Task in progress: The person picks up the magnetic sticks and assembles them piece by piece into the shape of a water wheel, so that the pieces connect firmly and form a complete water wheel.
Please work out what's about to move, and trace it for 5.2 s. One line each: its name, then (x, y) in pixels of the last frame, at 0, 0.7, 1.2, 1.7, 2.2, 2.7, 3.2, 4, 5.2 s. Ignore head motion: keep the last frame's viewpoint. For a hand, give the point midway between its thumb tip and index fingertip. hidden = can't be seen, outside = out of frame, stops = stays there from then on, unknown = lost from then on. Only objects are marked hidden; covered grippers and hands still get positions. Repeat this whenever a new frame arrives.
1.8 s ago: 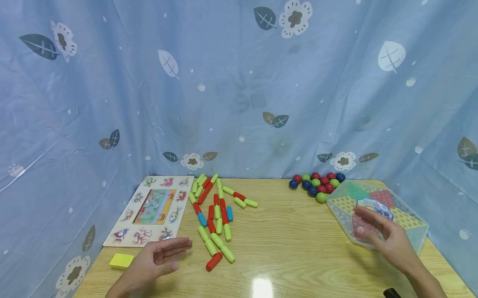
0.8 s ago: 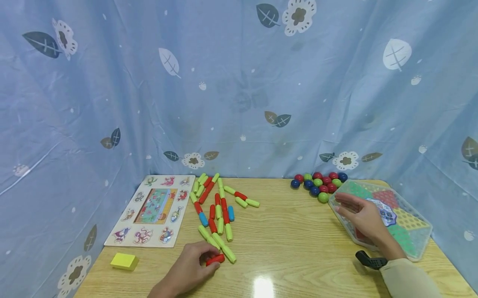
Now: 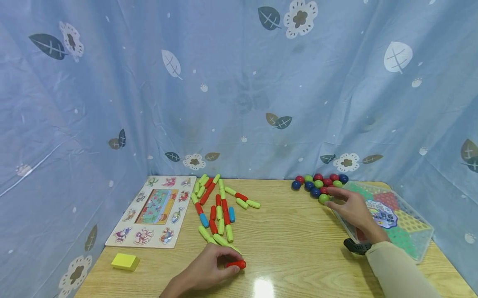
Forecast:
red magnetic stick: (236, 265) (251, 245) (266, 247) (266, 247) (276, 256) (283, 264) (283, 262) stops
green magnetic ball: (323, 199) (309, 212) (281, 239) (279, 241) (282, 241) (284, 247) (284, 246) (284, 246) (279, 246)
yellow-green magnetic stick: (235, 250) hidden hidden hidden (246, 237) (246, 237) (240, 240) (245, 233) (268, 251)
left hand: (243, 268) (258, 247) (275, 250) (274, 249) (273, 256) (234, 236) (238, 241) (251, 236) (275, 255)
right hand: (328, 196) (312, 210) (286, 236) (283, 240) (285, 240) (287, 246) (287, 245) (287, 246) (281, 247)

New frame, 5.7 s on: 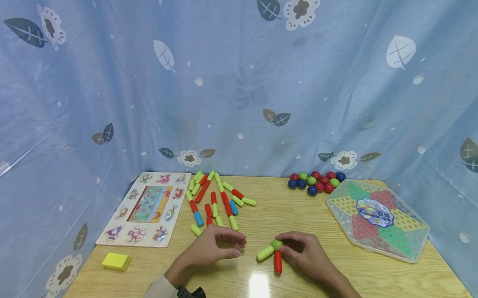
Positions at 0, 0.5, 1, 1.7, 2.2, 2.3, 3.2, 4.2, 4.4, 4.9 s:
red magnetic stick: (278, 262) (278, 262) (279, 263) (283, 263) (286, 260) (288, 260) hidden hidden hidden (291, 249)
yellow-green magnetic stick: (265, 253) (265, 253) (266, 254) (269, 263) (273, 260) (274, 260) (278, 264) (280, 264) (281, 264) (283, 265)
yellow-green magnetic stick: (225, 236) (225, 234) (228, 234) (261, 250) (262, 250) (263, 250) (265, 258) (266, 259) (267, 260) (269, 263)
yellow-green magnetic stick: (220, 221) (220, 221) (220, 221) (220, 221) (220, 221) (220, 221) (220, 221) (231, 229) (247, 239) (260, 248)
left hand: (243, 247) (225, 236) (231, 236) (268, 251) (267, 252) (268, 252) (225, 236) (234, 231) (253, 242) (268, 251)

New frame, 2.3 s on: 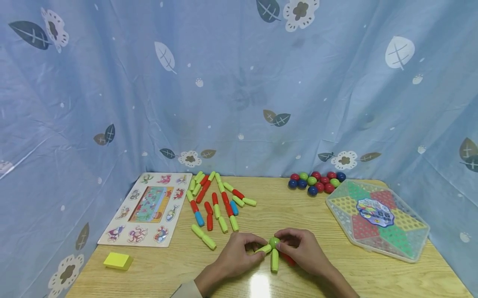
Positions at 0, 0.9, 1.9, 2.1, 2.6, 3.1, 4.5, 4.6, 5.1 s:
red magnetic stick: (288, 259) hidden hidden hidden (292, 249) (290, 250) (289, 248) (289, 248) (283, 247)
yellow-green magnetic stick: (275, 260) (279, 263) (280, 263) (281, 263) (284, 265) stops
yellow-green magnetic stick: (264, 249) (266, 258) (267, 258) (268, 259) (270, 263) (273, 267) stops
yellow-green magnetic stick: (223, 224) (223, 224) (232, 228) (247, 238) (261, 247) (262, 251) (261, 254) (261, 254) (258, 260)
yellow-green magnetic stick: (234, 223) (234, 223) (234, 223) (234, 223) (234, 223) (234, 223) (237, 220) (242, 225) (256, 243)
left hand: (269, 252) (226, 236) (235, 231) (254, 241) (269, 251) (266, 254) (241, 224) (247, 229) (261, 248)
right hand: (276, 243) (277, 246) (277, 246) (277, 246) (277, 247) (277, 249) (275, 248) (275, 248) (270, 251)

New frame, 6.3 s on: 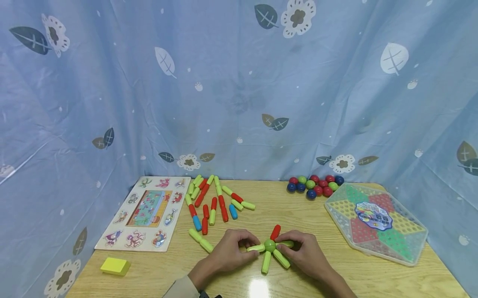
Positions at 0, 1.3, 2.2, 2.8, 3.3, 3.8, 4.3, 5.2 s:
red magnetic stick: (276, 233) (275, 233) (275, 237) (271, 241) (265, 251) (262, 258) (262, 260) (252, 253)
green magnetic ball: (270, 245) (270, 246) (269, 247) (258, 241) hidden hidden hidden hidden
yellow-green magnetic stick: (285, 244) (286, 245) (284, 249) (262, 251) (255, 261) (250, 267) hidden hidden
yellow-green magnetic stick: (281, 258) (281, 260) (279, 262) (252, 257) hidden hidden hidden hidden
yellow-green magnetic stick: (267, 262) (267, 264) (263, 263) hidden hidden hidden hidden (247, 217)
yellow-green magnetic stick: (256, 248) (257, 251) (255, 250) (250, 233) (251, 231) (251, 228) (252, 226) (260, 224)
blue magnetic stick: (233, 212) (242, 223) (258, 236) (260, 227) (261, 234) (264, 239) stops
dark blue magnetic ball: (311, 195) (311, 195) (311, 195) (311, 195) (311, 195) (310, 195) (291, 220) (277, 246)
left hand: (261, 252) (247, 225) (263, 234) (258, 232) (258, 236) (264, 241) (265, 244) (259, 235)
right hand: (277, 246) (277, 246) (276, 248) (263, 251) (296, 222) (313, 195) (292, 221) (291, 229)

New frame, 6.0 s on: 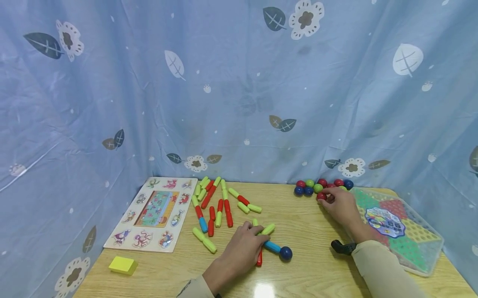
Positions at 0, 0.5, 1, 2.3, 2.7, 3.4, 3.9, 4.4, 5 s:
yellow-green magnetic stick: hidden hidden hidden hidden (260, 226) (261, 228) (261, 228) (265, 228) (275, 245)
yellow-green magnetic stick: (255, 223) (258, 224) (261, 226) (277, 236) (275, 240) (272, 239) (273, 239) (277, 245) (277, 263)
yellow-green magnetic stick: (268, 230) (272, 233) (274, 236) (276, 253) (274, 255) (274, 256) (274, 256) (271, 259) (265, 271)
blue magnetic stick: (273, 248) (274, 251) (273, 254) (264, 260) (262, 261) (262, 264) (262, 264) (259, 266) hidden
dark blue magnetic ball: (285, 253) (287, 259) (286, 263) (265, 279) (262, 279) (261, 280) (261, 279) (254, 280) (241, 279)
red magnetic ball: (321, 197) (292, 224) (286, 231) (290, 261) (287, 264) (286, 264) (286, 264) (283, 272) (267, 290)
red magnetic ball: (335, 196) (335, 196) (335, 196) (335, 196) (333, 196) (288, 228) (286, 233) (289, 243) (292, 271)
left hand: (269, 243) (272, 245) (272, 246) (273, 245) (272, 248) (272, 252) (272, 252) (272, 249) (271, 256)
right hand: (323, 197) (294, 223) (286, 232) (339, 197) (332, 197) (288, 229) (287, 233) (288, 237) (316, 199)

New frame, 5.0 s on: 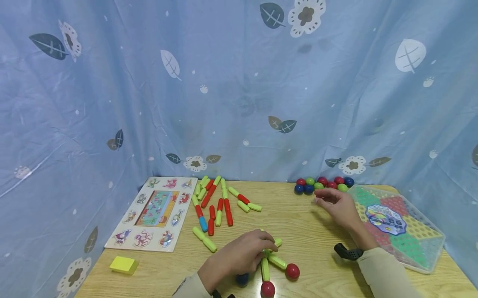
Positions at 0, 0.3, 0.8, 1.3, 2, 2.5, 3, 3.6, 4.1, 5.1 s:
yellow-green magnetic stick: hidden hidden (264, 231) (264, 232) (266, 231) (267, 230) (270, 234) (275, 242) (273, 240) (278, 242)
yellow-green magnetic stick: (276, 244) (275, 244) (277, 242) (276, 242) (276, 242) (276, 246) (279, 248) (278, 257) (277, 256) (279, 260)
yellow-green magnetic stick: (277, 262) (276, 260) (277, 260) (277, 260) (275, 261) (271, 261) (273, 263) (267, 269) stops
dark blue magnetic ball: (242, 278) (240, 277) hidden hidden hidden hidden hidden (232, 245) (231, 247) (235, 242)
red magnetic ball: (267, 289) (264, 287) (264, 286) (264, 285) (261, 285) (254, 282) (253, 282) hidden hidden hidden
red magnetic ball: (292, 271) (290, 271) (290, 271) (291, 271) (289, 272) (283, 275) (283, 278) (269, 287) (269, 285) (266, 288)
dark blue magnetic ball: (308, 189) (308, 188) (308, 195) (291, 230) (288, 236) (289, 244) (293, 248) (293, 264) (291, 261) (292, 269)
dark blue magnetic ball: (299, 189) (299, 189) (299, 189) (299, 189) (299, 189) (299, 189) (323, 216) (300, 225) (289, 230) (291, 240)
right hand: (316, 198) (312, 189) (311, 194) (294, 228) (290, 238) (298, 231) (322, 212) (299, 223) (288, 227) (288, 230)

